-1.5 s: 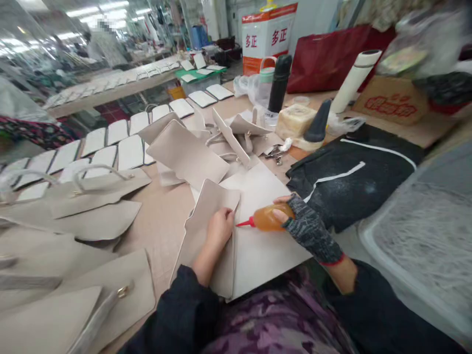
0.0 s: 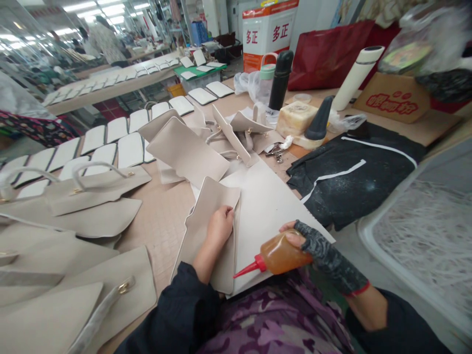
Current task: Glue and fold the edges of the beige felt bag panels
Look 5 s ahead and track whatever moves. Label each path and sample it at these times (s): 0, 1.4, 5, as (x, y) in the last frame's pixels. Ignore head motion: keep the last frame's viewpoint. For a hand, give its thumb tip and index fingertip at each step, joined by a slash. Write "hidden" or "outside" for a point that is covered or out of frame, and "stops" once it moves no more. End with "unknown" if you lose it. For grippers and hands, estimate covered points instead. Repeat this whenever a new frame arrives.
amber glue bottle with red nozzle: (283, 253) (285, 210) (289, 216)
beige felt bag panel: (206, 236) (208, 237) (182, 184)
beige felt bag panel: (100, 190) (100, 190) (202, 235)
left hand: (232, 211)/(234, 212) (233, 230)/(229, 227) (235, 234)/(233, 235)
right hand: (289, 234)/(285, 232) (290, 204)/(279, 204) (302, 208)/(294, 205)

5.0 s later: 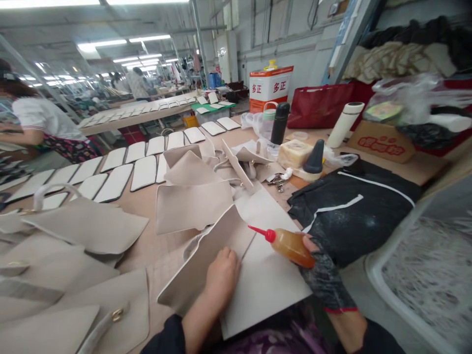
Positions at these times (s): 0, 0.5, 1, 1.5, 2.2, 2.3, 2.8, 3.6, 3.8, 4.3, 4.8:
amber glue bottle with red nozzle: (291, 247) (293, 258) (283, 243) (282, 247) (279, 264) (277, 269) (270, 294) (285, 252) (284, 247) (280, 263) (297, 254)
left hand: (237, 263)/(236, 264) (234, 254)/(240, 256) (236, 251)/(243, 252) (237, 250)/(242, 251) (237, 250)/(242, 251) (237, 250)/(242, 251) (237, 250)/(242, 251) (236, 251)/(242, 253) (237, 251)/(242, 252) (237, 251)/(243, 252) (239, 254)/(245, 256)
right hand: (302, 240)/(295, 237) (302, 252)/(305, 245) (288, 239)/(293, 232) (288, 241)/(291, 235) (285, 255)/(288, 249) (283, 262)/(286, 255) (276, 284)/(278, 273) (293, 245)/(296, 240) (290, 244)/(294, 236) (285, 259)/(288, 250) (305, 241)/(293, 243)

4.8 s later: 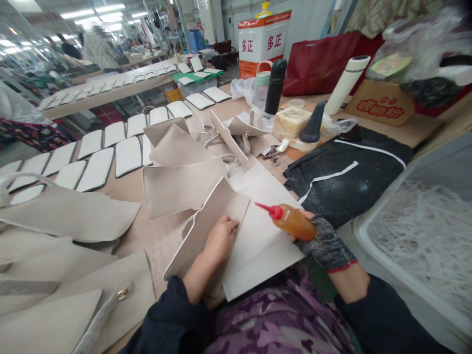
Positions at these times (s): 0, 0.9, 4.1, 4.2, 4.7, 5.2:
beige felt bag panel: (207, 234) (211, 249) hidden hidden (121, 184) (121, 184)
beige felt bag panel: (74, 215) (74, 215) (69, 184) (115, 205) (222, 239) (222, 239)
left hand: (236, 228)/(242, 229) (197, 239)/(207, 215) outside outside/(29, 192) (249, 248)/(237, 237) (241, 237)/(242, 239)

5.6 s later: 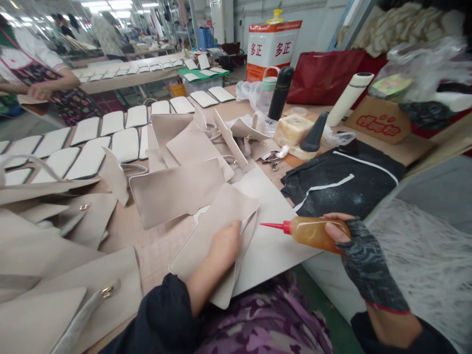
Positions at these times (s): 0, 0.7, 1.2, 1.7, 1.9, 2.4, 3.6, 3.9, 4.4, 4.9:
amber glue bottle with red nozzle: (317, 233) (300, 220) (301, 218) (302, 219) (301, 224) (296, 239) (288, 276) (298, 254) (300, 238) (293, 256)
left hand: (237, 233)/(240, 228) (242, 229)/(245, 225) (243, 228)/(246, 224) (244, 229)/(246, 224) (243, 229)/(246, 224) (243, 233)/(242, 233) (242, 235)/(242, 240) stops
right hand: (327, 223)/(327, 218) (306, 216)/(310, 207) (307, 213)/(309, 205) (307, 213)/(310, 207) (307, 217)/(310, 210) (304, 231)/(305, 224) (297, 263)/(296, 256) (305, 241)/(304, 238) (307, 233)/(310, 226) (303, 243)/(302, 237)

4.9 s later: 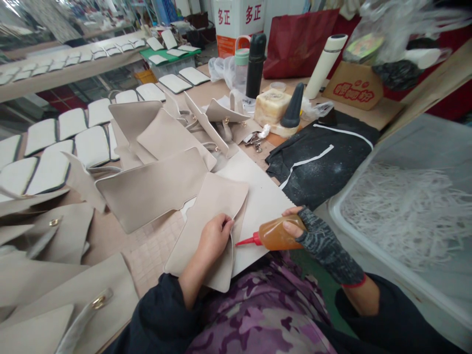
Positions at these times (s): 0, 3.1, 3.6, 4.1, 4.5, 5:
amber glue bottle with red nozzle: (280, 234) hidden hidden (268, 205) (283, 206) (294, 208)
beige felt bag panel: (209, 229) (170, 139) stops
beige felt bag panel: (29, 277) (29, 277) hidden hidden (200, 234) (202, 236)
left hand: (231, 222)/(232, 227) (29, 218)/(9, 210) outside outside (213, 230)/(219, 219) (223, 221)/(229, 217)

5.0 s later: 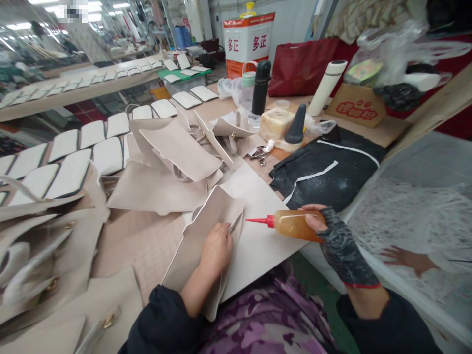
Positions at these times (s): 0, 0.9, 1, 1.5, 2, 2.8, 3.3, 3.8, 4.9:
amber glue bottle with red nozzle: (297, 224) (286, 219) (285, 219) (286, 223) (283, 238) (275, 270) (271, 283) (297, 225) (283, 221)
left hand: (227, 233)/(232, 229) (236, 228)/(238, 228) (236, 228)/(238, 227) (236, 228)/(239, 227) (236, 228)/(240, 228) (236, 229)/(240, 228) (236, 229)/(240, 228) (237, 237)/(244, 235) (184, 232)/(188, 234)
right hand: (312, 221)/(308, 213) (291, 216)/(292, 208) (290, 217)/(292, 207) (292, 218)/(294, 210) (291, 231)/(291, 225) (282, 259)/(282, 252) (278, 269)/(276, 262) (301, 220)/(286, 221) (292, 211)/(277, 215)

